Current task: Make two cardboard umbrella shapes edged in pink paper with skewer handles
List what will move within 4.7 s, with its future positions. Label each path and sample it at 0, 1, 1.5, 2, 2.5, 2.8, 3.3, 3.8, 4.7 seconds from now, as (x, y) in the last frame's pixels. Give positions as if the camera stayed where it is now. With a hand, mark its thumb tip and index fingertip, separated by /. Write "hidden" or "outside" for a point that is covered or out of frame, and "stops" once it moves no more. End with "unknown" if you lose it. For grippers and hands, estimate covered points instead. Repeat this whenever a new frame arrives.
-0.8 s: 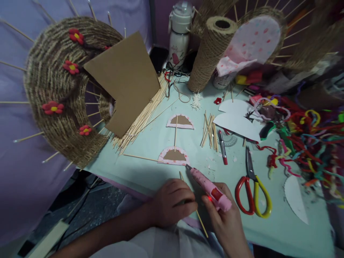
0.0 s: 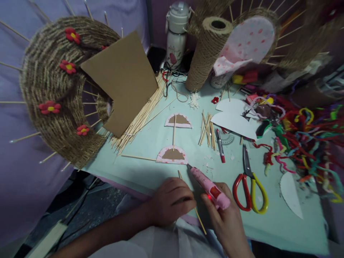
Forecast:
pink hot glue gun: (211, 188) (305, 210) (295, 214) stops
wooden skewer: (193, 204) (207, 213) (222, 202) (205, 178) (196, 171) (193, 165) stops
left hand: (192, 205)/(197, 204) (206, 213)/(213, 218) (216, 203)/(219, 199) (190, 174)/(191, 171) (185, 171)/(186, 167) (175, 169)/(181, 164) stops
right hand: (205, 192)/(205, 193) (293, 211)/(302, 211) (228, 209)/(224, 190) (223, 185)/(217, 182) (205, 174)/(197, 171) (202, 168)/(196, 165) (200, 167)/(194, 164) stops

